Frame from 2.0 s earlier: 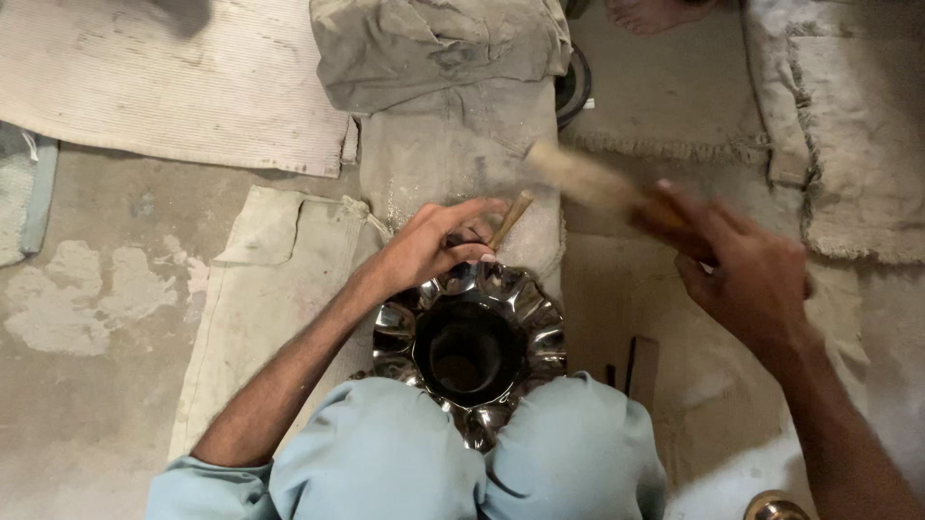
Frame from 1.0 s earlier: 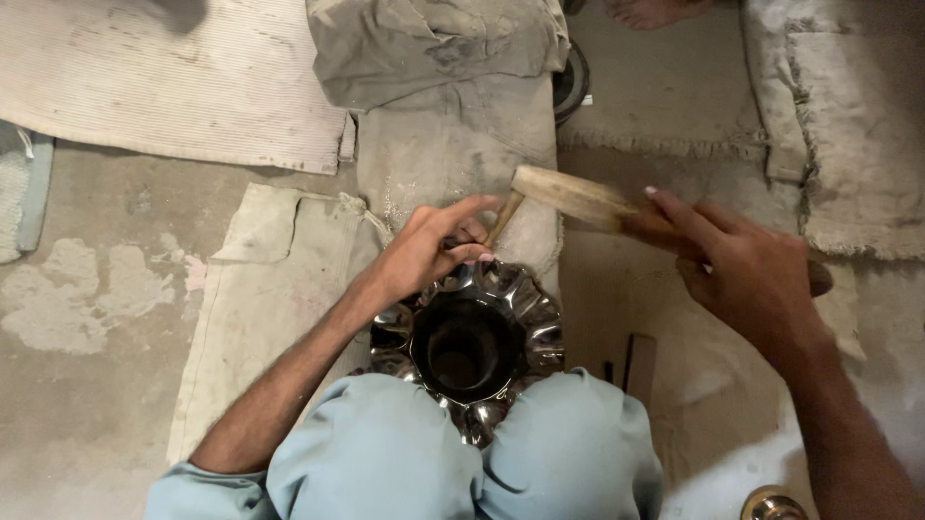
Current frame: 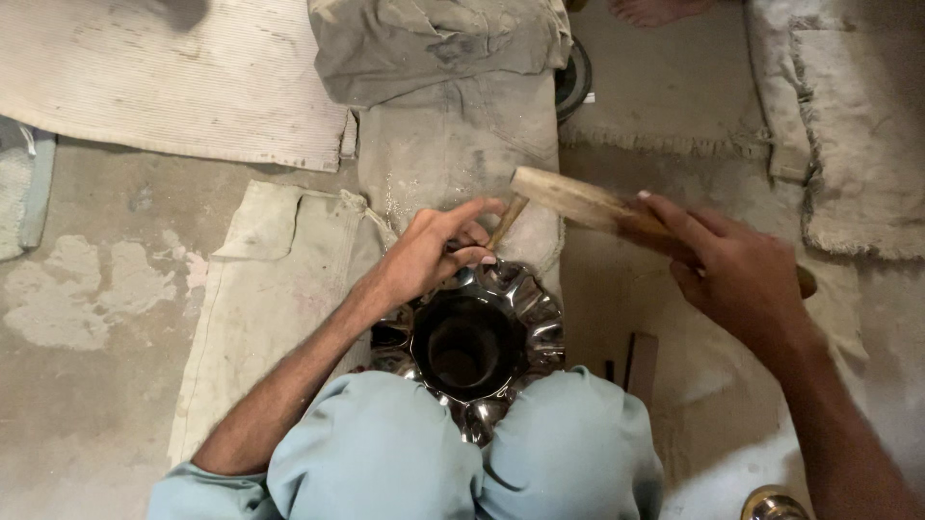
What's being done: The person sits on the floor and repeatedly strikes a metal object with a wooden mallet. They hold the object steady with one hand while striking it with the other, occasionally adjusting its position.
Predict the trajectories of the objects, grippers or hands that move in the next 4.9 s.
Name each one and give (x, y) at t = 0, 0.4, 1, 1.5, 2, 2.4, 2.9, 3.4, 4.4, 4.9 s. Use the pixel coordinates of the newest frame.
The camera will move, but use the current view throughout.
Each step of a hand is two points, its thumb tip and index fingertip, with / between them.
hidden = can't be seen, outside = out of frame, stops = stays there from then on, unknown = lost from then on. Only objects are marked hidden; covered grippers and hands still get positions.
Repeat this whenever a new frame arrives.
wooden mallet stick: (655, 228) (659, 198) (648, 221) (634, 205) (645, 187) (654, 169) (653, 170) (647, 177) (657, 211) (655, 207)
small brass-coloured chisel: (503, 227) (504, 225) (484, 201) (480, 203) (486, 211) (490, 208) (492, 211) stops
left hand: (491, 255)/(508, 206) (492, 257)/(504, 207) (484, 237)/(479, 178) (482, 237)/(475, 185) (486, 242)/(485, 189) (488, 241)/(492, 190) (486, 241)/(492, 190) (488, 247)/(491, 199) stops
right hand: (672, 267)/(652, 201) (670, 253)/(678, 172) (661, 266)/(653, 190) (651, 253)/(638, 186) (665, 228)/(648, 156) (673, 229)/(674, 144) (679, 227)/(678, 151) (661, 238)/(664, 158) (671, 249)/(656, 181) (673, 248)/(658, 178)

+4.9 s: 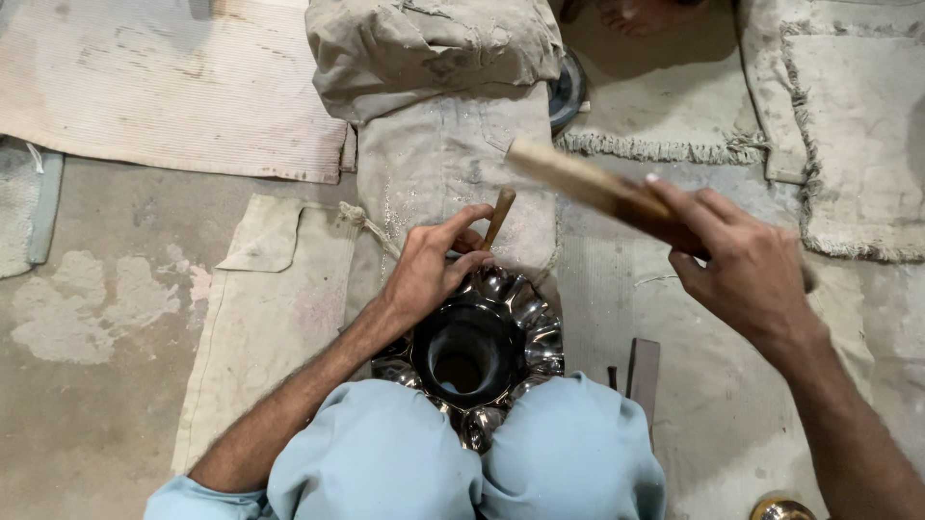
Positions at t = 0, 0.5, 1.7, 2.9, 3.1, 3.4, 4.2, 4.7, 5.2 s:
wooden mallet stick: (653, 212) (655, 216) (644, 231) (578, 274) (621, 284) (670, 262) (686, 225) (679, 236) (680, 230)
small brass-coloured chisel: (496, 224) (498, 226) (501, 234) (366, 263) (430, 213) (510, 208) (532, 224) stops
left hand: (490, 258)/(492, 211) (491, 260)/(495, 211) (491, 268)/(502, 217) (399, 298)/(373, 249) (446, 257)/(426, 202) (507, 246)/(513, 189) (513, 256)/(535, 211) (514, 260)/(531, 215) (518, 263)/(532, 217)
right hand: (672, 252)/(655, 183) (670, 254)/(653, 188) (661, 273)/(654, 211) (557, 329)/(561, 306) (594, 316)/(597, 292) (635, 321)/(649, 282) (684, 281)/(700, 214) (700, 276)/(681, 212) (700, 272)/(688, 207)

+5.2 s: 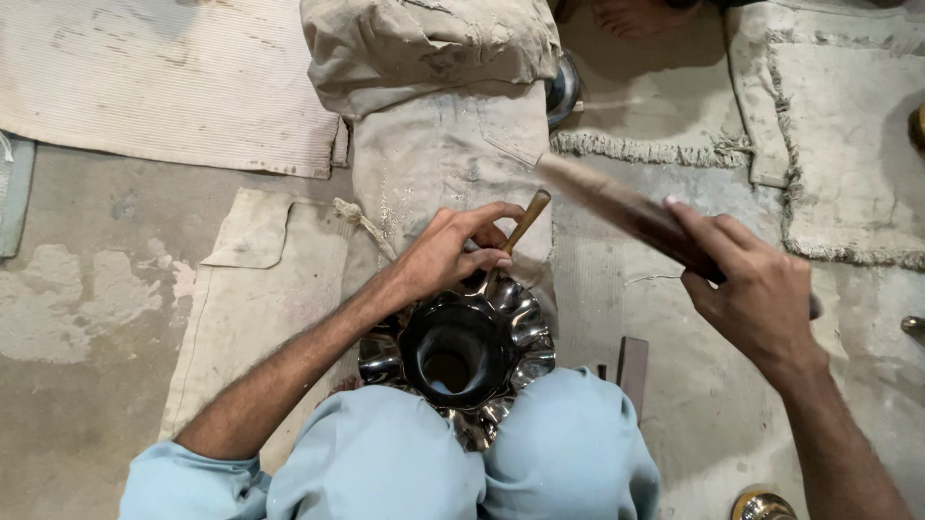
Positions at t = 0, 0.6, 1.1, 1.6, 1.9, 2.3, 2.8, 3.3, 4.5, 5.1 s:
wooden mallet stick: (668, 231) (663, 251) (660, 261) (655, 265) (650, 260) (682, 245) (683, 251) (682, 261) (697, 235) (682, 247)
small brass-coloured chisel: (523, 225) (517, 241) (511, 254) (509, 211) (525, 218) (529, 226) (533, 233) (535, 236) (529, 238) (528, 245)
left hand: (510, 262)/(524, 216) (506, 271)/(522, 228) (496, 280)/(517, 239) (500, 247)/(510, 197) (507, 253)/(527, 204) (507, 257)/(534, 209) (509, 263)/(539, 216) (511, 266)/(542, 220) (509, 266)/(535, 222) (506, 270)/(536, 230)
right hand: (687, 272)/(676, 209) (682, 290)/(665, 225) (683, 291)/(665, 235) (674, 318)/(676, 257) (658, 310)/(668, 253) (696, 287)/(691, 227) (701, 290)/(695, 229) (702, 297)/(690, 236) (710, 280)/(719, 213) (691, 295)/(698, 230)

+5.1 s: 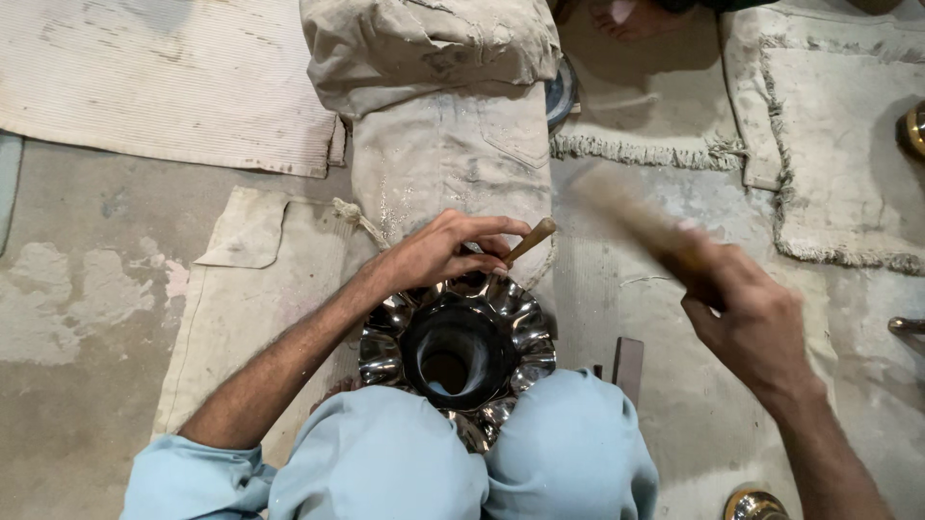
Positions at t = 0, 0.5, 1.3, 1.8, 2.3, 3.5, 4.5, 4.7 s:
wooden mallet stick: (676, 248) (698, 229) (672, 250) (671, 243) (675, 241) (656, 271) (679, 238) (694, 208)
small brass-coloured chisel: (525, 246) (525, 248) (519, 247) (515, 249) (514, 248) (510, 224) stops
left hand: (503, 270)/(533, 231) (502, 273)/(529, 234) (498, 274)/(524, 233) (497, 274)/(521, 232) (496, 276)/(517, 229) (507, 253)/(515, 210) stops
right hand: (686, 296)/(693, 231) (695, 282)/(721, 214) (689, 293)/(685, 232) (684, 296)/(689, 223) (680, 296)/(690, 221) (661, 306)/(647, 242) (697, 267)/(672, 207) (696, 262)/(706, 189)

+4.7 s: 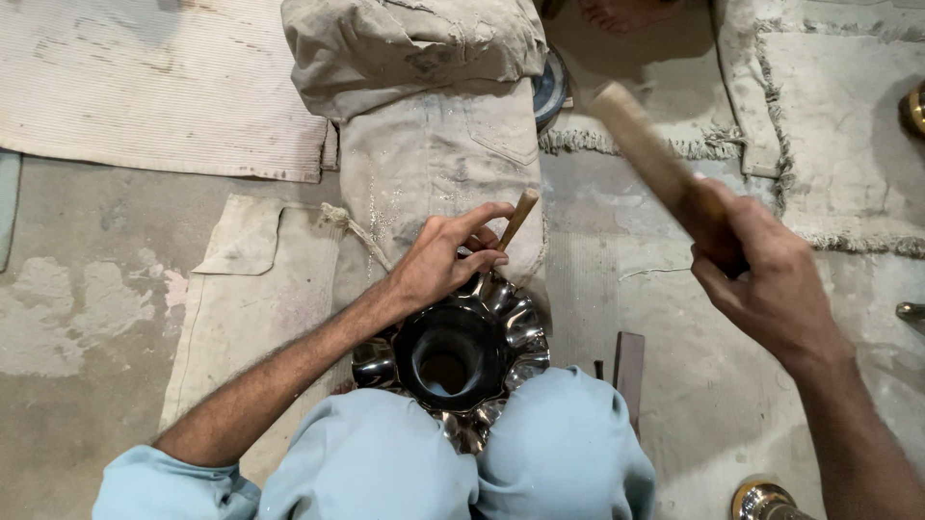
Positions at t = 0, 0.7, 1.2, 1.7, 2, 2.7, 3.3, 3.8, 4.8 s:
wooden mallet stick: (691, 199) (674, 216) (673, 219) (668, 228) (685, 220) (680, 229) (662, 268) (568, 348) hidden
small brass-coloured chisel: (512, 227) (514, 231) (516, 228) (515, 232) (517, 235) (516, 242) (513, 250) (299, 257) (332, 378)
left hand: (500, 256)/(514, 211) (504, 261)/(515, 217) (503, 259)/(516, 214) (502, 263)/(517, 217) (503, 267)/(518, 219) (500, 273)/(518, 224) (497, 280)/(520, 232) (327, 273)/(328, 263) (373, 378)/(380, 406)
right hand: (696, 253)/(703, 179) (692, 263)/(696, 191) (693, 264)/(694, 197) (693, 267)/(687, 204) (686, 268)/(699, 198) (687, 271)/(689, 203) (680, 300)/(664, 242) (566, 380)/(582, 347) (544, 332)/(521, 328)

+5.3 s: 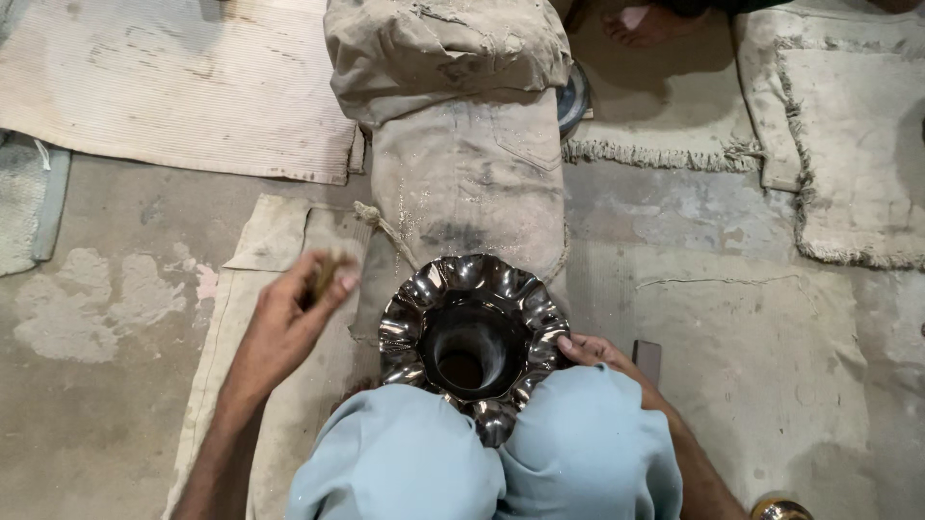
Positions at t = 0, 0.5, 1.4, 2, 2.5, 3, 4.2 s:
wooden mallet stick: hidden (572, 358) (681, 286) (652, 186) (646, 208) stops
small brass-coloured chisel: (324, 277) (455, 187) (495, 207) (502, 209) (498, 209) (498, 218) (497, 230)
left hand: (339, 284)/(346, 279) (467, 211)/(447, 167) (491, 242)/(496, 188) (494, 241)/(505, 200) (495, 245)/(497, 195) (491, 249)/(498, 206) (494, 263)/(497, 213)
right hand: (580, 352)/(566, 355) (592, 351)/(600, 338) (655, 315)/(674, 272) (665, 241)/(660, 162) (665, 251)/(640, 189) (668, 246)/(640, 190) (667, 251)/(654, 184)

